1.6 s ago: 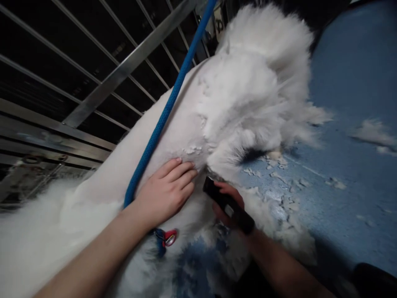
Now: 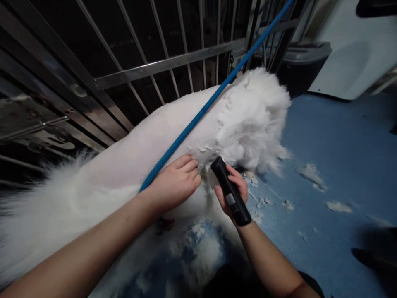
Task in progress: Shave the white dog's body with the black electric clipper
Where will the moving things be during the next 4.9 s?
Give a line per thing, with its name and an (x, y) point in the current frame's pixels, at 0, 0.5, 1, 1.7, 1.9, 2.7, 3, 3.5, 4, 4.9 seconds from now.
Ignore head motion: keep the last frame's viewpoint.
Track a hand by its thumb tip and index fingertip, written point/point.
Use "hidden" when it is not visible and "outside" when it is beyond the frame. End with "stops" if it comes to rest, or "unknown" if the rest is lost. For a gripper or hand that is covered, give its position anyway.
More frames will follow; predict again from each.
black electric clipper: (230, 191) (230, 194) (225, 185) (228, 185) (221, 177) (219, 182) (218, 183) (217, 183) (216, 187) (237, 181)
left hand: (196, 177)/(193, 181) (204, 177)/(197, 180) (204, 177)/(198, 181) (204, 176)/(198, 180) (206, 176)/(199, 179) (201, 180)/(197, 180) (201, 180)/(196, 182) (202, 181)/(196, 186) (198, 183)/(193, 187) (158, 181)/(143, 183)
right hand: (214, 188)/(225, 179) (215, 189)/(225, 179) (214, 186)/(222, 177) (215, 181)/(221, 172) (214, 176)/(219, 170) (210, 178)/(213, 173) (209, 179)/(213, 174) (209, 179)/(211, 176) (209, 183)/(208, 180) (219, 180)/(225, 171)

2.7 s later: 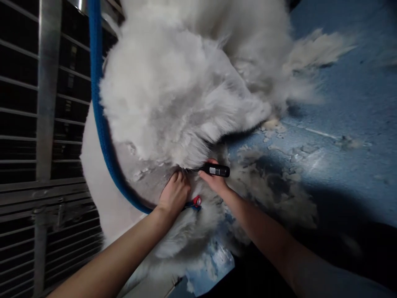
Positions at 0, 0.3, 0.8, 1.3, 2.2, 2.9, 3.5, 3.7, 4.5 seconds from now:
black electric clipper: (213, 169) (213, 170) (215, 168) (218, 171) (204, 184) (174, 195) (25, 233) (17, 228) (22, 236)
left hand: (185, 183)/(187, 181) (182, 186)/(184, 185) (182, 188)/(182, 192) (177, 192)/(177, 196) (127, 221)/(124, 222) (85, 223)/(100, 208) (85, 213)/(101, 199) (86, 208)/(102, 197) (92, 202)/(105, 198)
right hand: (199, 172)/(204, 162) (200, 172)/(205, 162) (203, 170)/(207, 163) (206, 172)/(208, 166) (183, 192)/(187, 178) (163, 212)/(168, 192) (47, 253)/(41, 233) (55, 250)/(55, 231) (53, 261)/(70, 236)

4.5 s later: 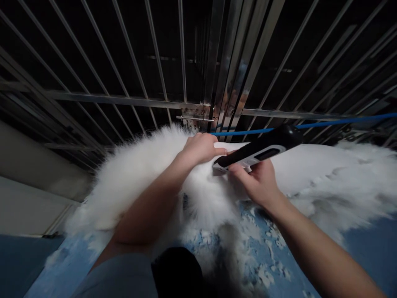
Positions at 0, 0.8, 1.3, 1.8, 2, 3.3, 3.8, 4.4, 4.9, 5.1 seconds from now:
black electric clipper: (257, 150) (255, 174) (263, 167) (255, 167) (248, 214) (254, 215) (262, 218) (252, 202) (255, 216) (236, 229)
left hand: (227, 150)/(218, 150) (228, 150)/(216, 150) (228, 148)/(216, 149) (227, 147)/(214, 149) (227, 148)/(214, 149) (243, 166)/(224, 155) stops
right hand: (225, 168)/(227, 161) (221, 187)/(223, 176) (225, 187)/(228, 170) (229, 186)/(231, 172) (223, 212)/(227, 193) (225, 214)/(231, 196) (226, 213)/(236, 195) (223, 205)/(230, 187) (224, 211)/(231, 194) (218, 225)/(219, 206)

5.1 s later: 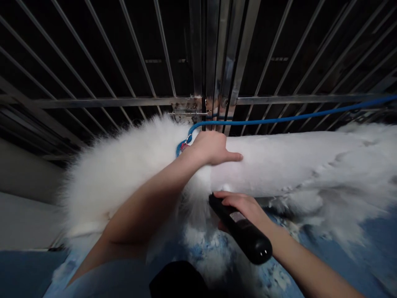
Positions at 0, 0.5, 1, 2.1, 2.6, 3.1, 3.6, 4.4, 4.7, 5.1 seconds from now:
black electric clipper: (239, 228) (251, 224) (257, 220) (277, 237) (277, 252) (259, 247) (259, 247) (260, 252) (254, 238) (258, 234)
left hand: (243, 158)/(220, 152) (247, 163)/(221, 153) (247, 161)/(222, 153) (265, 174)/(240, 144) (268, 174)/(243, 143) (270, 174)/(244, 144) (271, 175)/(246, 143) (274, 175)/(251, 143) (273, 174)/(252, 143) (272, 173)/(254, 140)
right hand: (220, 225)/(218, 205) (231, 216)/(232, 199) (238, 222)/(237, 204) (242, 221)/(252, 204) (241, 228)/(251, 213) (239, 236)/(247, 221) (247, 231)/(249, 221) (254, 238)/(252, 233) (250, 227)/(250, 221) (254, 223)/(254, 218)

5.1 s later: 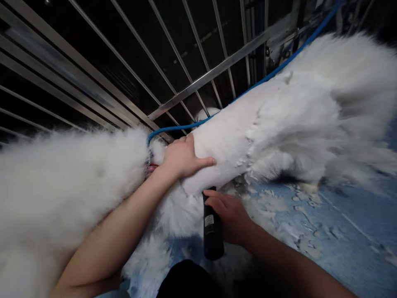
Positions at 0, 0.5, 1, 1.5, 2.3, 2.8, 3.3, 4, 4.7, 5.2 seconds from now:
black electric clipper: (213, 223) (213, 227) (215, 224) (216, 230) (201, 214) (196, 218) (196, 223) (197, 230) (211, 238) (217, 237)
left hand: (215, 159)/(195, 134) (216, 157)/(194, 135) (216, 155)/(194, 136) (217, 160)/(200, 135) (208, 175)/(189, 138) (209, 172)/(190, 137) (212, 165)/(191, 137) (213, 163)/(193, 134) (213, 159)/(196, 133) (214, 158)/(198, 133)
right hand: (211, 214)/(206, 210) (210, 215)/(208, 213) (214, 217)/(210, 213) (212, 220)/(209, 217) (188, 221)/(188, 205) (188, 220)/(186, 205) unknown

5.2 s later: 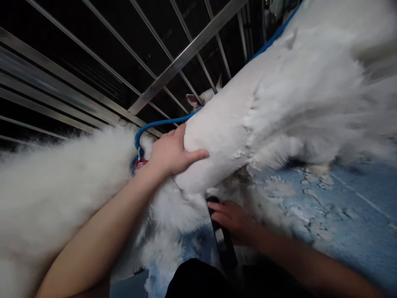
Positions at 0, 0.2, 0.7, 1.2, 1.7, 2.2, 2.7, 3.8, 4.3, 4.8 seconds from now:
black electric clipper: (221, 232) (212, 227) (216, 237) (212, 234) (225, 230) (222, 229) (220, 205) (217, 206) (291, 161) (224, 84)
left hand: (209, 150)/(191, 124) (210, 150)/(191, 125) (216, 186)/(210, 162) (211, 177)/(198, 134) (206, 167)/(193, 117) (207, 165)/(193, 115) (213, 165)/(196, 115) (215, 159)/(198, 114) (227, 130)/(216, 109) (208, 121)/(204, 110)
right hand: (214, 223)/(211, 220) (210, 222)/(207, 218) (212, 225)/(208, 222) (209, 226)/(206, 223) (218, 218)/(215, 215) (216, 215)/(214, 214) (217, 202)/(213, 199) (216, 206)/(212, 198) (261, 174)/(263, 153) (223, 110)/(223, 90)

